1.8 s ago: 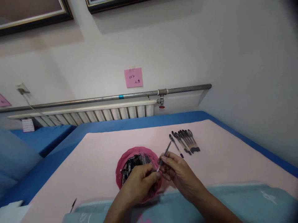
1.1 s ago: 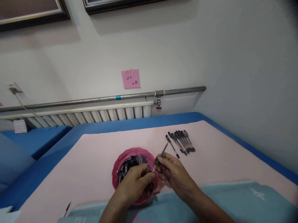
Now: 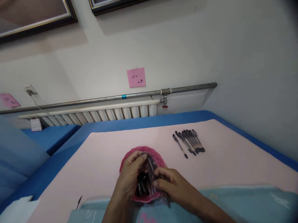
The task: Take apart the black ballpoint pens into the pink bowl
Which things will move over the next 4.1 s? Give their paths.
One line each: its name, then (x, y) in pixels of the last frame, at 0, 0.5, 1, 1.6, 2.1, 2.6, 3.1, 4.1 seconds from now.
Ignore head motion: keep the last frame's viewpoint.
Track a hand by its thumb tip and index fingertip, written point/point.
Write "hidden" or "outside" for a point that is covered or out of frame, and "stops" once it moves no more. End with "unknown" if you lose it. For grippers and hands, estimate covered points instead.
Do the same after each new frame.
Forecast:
black ballpoint pen: (157, 178) (157, 171) hidden hidden hidden hidden hidden hidden
black ballpoint pen: (180, 146) (180, 146) (180, 145) (154, 166) (158, 179) (156, 176) (155, 179) (154, 185)
left hand: (147, 153)/(145, 156) (128, 148)/(126, 155) (137, 154)/(138, 157) (140, 149)/(139, 156) (132, 149)/(128, 160) (143, 154)/(141, 163) (145, 154)/(144, 158) (145, 153)/(142, 160)
right hand: (155, 184)/(156, 185) (158, 174)/(155, 168) (182, 152)/(179, 151) (164, 175)/(157, 168) (164, 187)/(162, 188) (159, 181)/(156, 180) (157, 185)/(156, 184) (153, 183)/(154, 183)

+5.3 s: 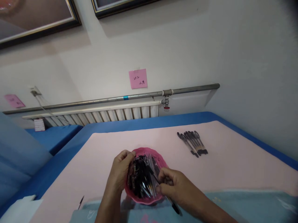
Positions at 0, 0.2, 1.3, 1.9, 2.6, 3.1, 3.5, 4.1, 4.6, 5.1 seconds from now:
black ballpoint pen: (162, 188) (163, 185) (163, 172) (167, 162) (170, 157) (168, 159) (169, 160) (159, 180) (158, 175) hidden
left hand: (138, 151)/(132, 161) (133, 158)/(133, 164) (139, 162)/(137, 169) (164, 179)/(164, 183) (164, 171)/(163, 184) (165, 172)/(165, 183) (148, 175)/(149, 181) (151, 157)/(150, 161) (129, 148)/(127, 155) (138, 154)/(137, 156)
right hand: (158, 190)/(161, 186) (160, 182)/(163, 180) (161, 170)/(162, 170) (163, 160)/(169, 163) (166, 158)/(168, 159) (165, 160)/(166, 161) (167, 159)/(168, 160) (157, 186)/(157, 185) (161, 179)/(156, 175) (178, 155)/(175, 154)

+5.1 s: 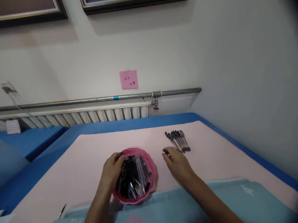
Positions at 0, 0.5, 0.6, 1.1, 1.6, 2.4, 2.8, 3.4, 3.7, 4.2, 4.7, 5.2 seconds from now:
black ballpoint pen: (173, 142) (170, 146) (167, 147) (145, 149) (143, 151) (139, 166) (146, 169) (142, 172) (139, 173) (138, 177) (139, 179) (139, 180)
left hand: (126, 154)/(126, 156) (126, 156)/(125, 163) (128, 160)/(126, 169) (129, 173)/(127, 174) (135, 174)/(138, 170) (129, 149)/(128, 154) (122, 154)/(117, 163) (131, 151)/(131, 156) (129, 150)/(128, 157) (129, 150)/(126, 158) (131, 151)/(128, 160) (131, 151)/(128, 160)
right hand: (165, 153)/(162, 152) (176, 151)/(172, 150) (172, 151)/(170, 149) (161, 154)/(163, 153) (160, 156)/(162, 154) (148, 170)/(150, 177) (154, 175)/(156, 178) (148, 176)/(150, 181) (146, 181)/(148, 184) (142, 180)/(145, 185) (141, 179)/(141, 181) (142, 188)/(138, 190)

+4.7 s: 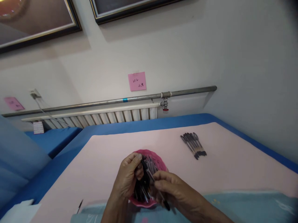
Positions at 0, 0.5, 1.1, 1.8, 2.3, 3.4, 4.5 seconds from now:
black ballpoint pen: (156, 184) (156, 185) (157, 180) (162, 181) (160, 179) (162, 175) (169, 160)
left hand: (143, 154)/(139, 163) (143, 154)/(139, 163) (144, 153)/(139, 165) (135, 152)/(130, 163) (148, 155)/(147, 169) (139, 157)/(138, 155) (162, 175)/(164, 184)
right hand: (154, 183)/(154, 185) (155, 192)/(151, 194) (156, 192)/(160, 193) (164, 188)/(164, 185) (159, 180)/(161, 181) (160, 175)/(162, 175) (165, 163)/(165, 163)

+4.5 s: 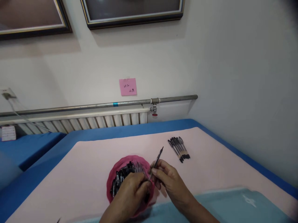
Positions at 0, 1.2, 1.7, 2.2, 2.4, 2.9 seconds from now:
black ballpoint pen: (156, 164) (157, 163) (162, 157) (172, 154) (171, 150) (177, 151)
left hand: (148, 180)/(150, 190) (149, 178)/(149, 187) (135, 167)/(139, 169) (174, 203)/(171, 195) (174, 195)/(163, 180) (167, 192)/(166, 189)
right hand: (151, 168)/(152, 168) (154, 166)/(152, 163) (158, 159)/(159, 158) (167, 153)/(170, 153) (167, 152)/(169, 152) (173, 150)/(175, 150)

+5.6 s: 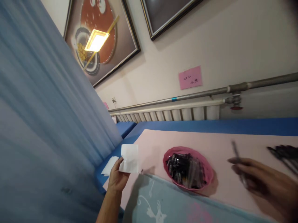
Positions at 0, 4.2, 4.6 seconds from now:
black ballpoint pen: (240, 164) outside outside
white paper tissue: (129, 159) (185, 201) (200, 208)
left hand: (122, 158)/(125, 158) (191, 204)/(192, 210) (204, 213)/outside
right hand: (235, 167)/(231, 163) outside outside

